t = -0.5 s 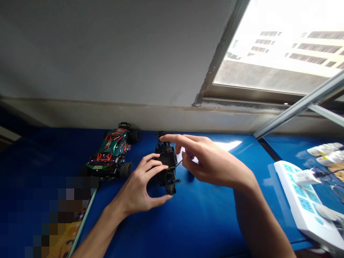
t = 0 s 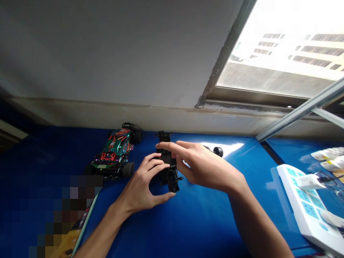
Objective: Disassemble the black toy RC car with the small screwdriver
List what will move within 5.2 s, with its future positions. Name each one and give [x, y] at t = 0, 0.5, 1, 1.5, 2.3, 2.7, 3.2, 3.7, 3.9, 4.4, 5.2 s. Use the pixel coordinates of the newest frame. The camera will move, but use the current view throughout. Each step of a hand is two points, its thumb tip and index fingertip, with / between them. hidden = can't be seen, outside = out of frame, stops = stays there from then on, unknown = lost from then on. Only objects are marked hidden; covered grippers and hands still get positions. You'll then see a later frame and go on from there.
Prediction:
right hand: [178, 159]/[157, 145] [176, 162]/[152, 140] [176, 153]/[160, 138] [177, 159]/[153, 139] [173, 151]/[160, 137] [172, 151]/[158, 136] [175, 156]/[156, 133] [175, 151]/[159, 138] [175, 154]/[157, 136] [175, 150]/[159, 138] [175, 154]/[155, 135]

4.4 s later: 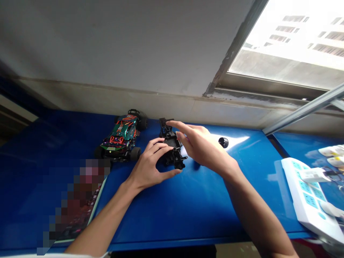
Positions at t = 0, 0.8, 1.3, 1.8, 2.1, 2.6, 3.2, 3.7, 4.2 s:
black toy RC car chassis: [172, 145] [172, 146] [172, 146] [172, 144] [172, 145] [173, 145] [177, 145] [178, 139] [180, 141]
small red-handled screwdriver: hidden hidden [184, 143] [189, 141] [192, 140] [197, 138] [197, 126] [209, 119] [221, 112]
left hand: [179, 170]/[175, 151] [178, 170]/[176, 151] [179, 170]/[175, 150] [178, 170]/[175, 150] [178, 170]/[175, 150] [177, 174]/[173, 152] [165, 166]/[176, 148] [152, 137]/[163, 126] [161, 143]/[170, 135]
right hand: [183, 136]/[166, 124] [183, 140]/[164, 119] [183, 138]/[167, 120] [184, 137]/[165, 119] [185, 136]/[166, 118] [198, 137]/[177, 110] [194, 129]/[181, 112] [194, 128]/[181, 115] [223, 99]/[219, 97]

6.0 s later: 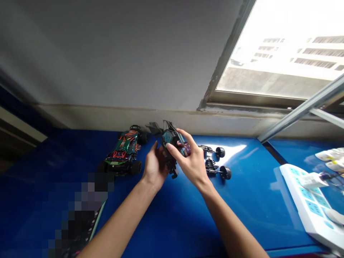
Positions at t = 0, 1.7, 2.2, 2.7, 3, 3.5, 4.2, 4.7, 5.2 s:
black toy RC car chassis: [169, 145] hidden [160, 141] [158, 142] stops
small red-handled screwdriver: [184, 148] [185, 158] [187, 153] [186, 154] [184, 157] [185, 156] [186, 154] stops
right hand: [169, 146]/[176, 131] [190, 162]/[195, 153] [190, 149]/[186, 144] [188, 148]/[184, 142] [185, 148]/[186, 138] [186, 146]/[188, 139] [188, 147]/[192, 136] [192, 143]/[191, 135] [189, 148]/[194, 132]

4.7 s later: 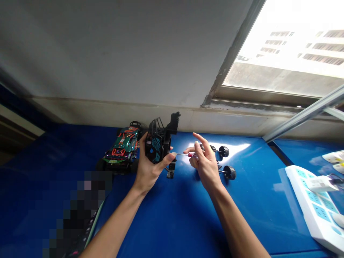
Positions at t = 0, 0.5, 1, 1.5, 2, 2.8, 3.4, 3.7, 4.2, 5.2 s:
black toy RC car chassis: [161, 143] [160, 142] [161, 143] [157, 140] [163, 144] [180, 160] stops
small red-handled screwdriver: [190, 155] [189, 153] [190, 154] [193, 152] [200, 151] [202, 151] [198, 151] [197, 153] [198, 153] [199, 152]
left hand: [175, 153]/[154, 134] [174, 153]/[153, 133] [175, 153]/[153, 133] [166, 145]/[157, 136] [165, 144]/[163, 138] [175, 154]/[173, 154] [166, 157]/[169, 157] [163, 170]/[165, 171] [162, 169]/[166, 167] [158, 167]/[161, 159]
right hand: [196, 143]/[194, 134] [192, 147]/[197, 131] [193, 146]/[196, 133] [196, 152]/[201, 132] [205, 150]/[210, 130] [206, 150]/[210, 130] [201, 151]/[206, 132] [200, 151]/[205, 133] [201, 151]/[206, 132] [203, 151]/[207, 131]

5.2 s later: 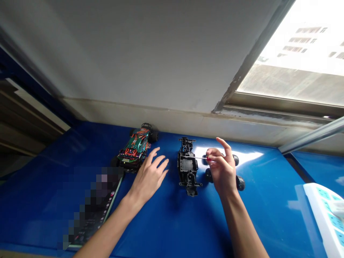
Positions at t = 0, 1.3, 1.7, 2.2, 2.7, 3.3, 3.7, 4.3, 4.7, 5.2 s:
black toy RC car chassis: [188, 166] [188, 165] [190, 159] [190, 150] [188, 147] [186, 161] stops
small red-handled screwdriver: [207, 158] [207, 154] [211, 151] [223, 150] [223, 149] [219, 148] [211, 155] [203, 158] [198, 158] [196, 160]
left hand: [166, 168]/[169, 161] [193, 179]/[190, 166] [193, 178]/[195, 155] [178, 146]/[185, 139] [200, 161]/[194, 149] [192, 185]/[188, 168] [188, 187]/[186, 166] [183, 183]/[189, 166] [182, 182]/[188, 165] [186, 185]/[189, 165]
right hand: [211, 158]/[217, 138] [210, 154]/[218, 138] [213, 151]/[223, 139] [219, 150]/[233, 141] [224, 150]/[235, 141] [220, 149]/[226, 146] [213, 153]/[224, 147] [202, 164]/[208, 150] [198, 165]/[200, 152] [195, 165]/[195, 156]

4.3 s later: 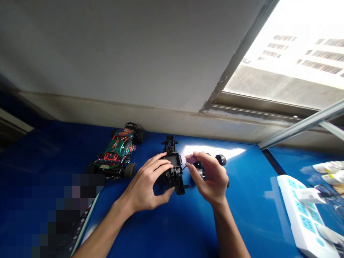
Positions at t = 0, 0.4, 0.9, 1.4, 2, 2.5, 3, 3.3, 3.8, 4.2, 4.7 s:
small red-handled screwdriver: [190, 161] [185, 162] [183, 165] [181, 168] [182, 172] [184, 169] [182, 168] [182, 166] [187, 162] [188, 163] [183, 167]
right hand: [189, 167]/[195, 153] [185, 169]/[187, 156] [182, 169]/[181, 160] [175, 154]/[180, 157] [178, 160]/[175, 142] [180, 158]/[176, 146] [179, 159]/[171, 145] [180, 157]/[171, 142] [176, 158]/[174, 148] [177, 160]/[173, 150] [181, 159]/[171, 146]

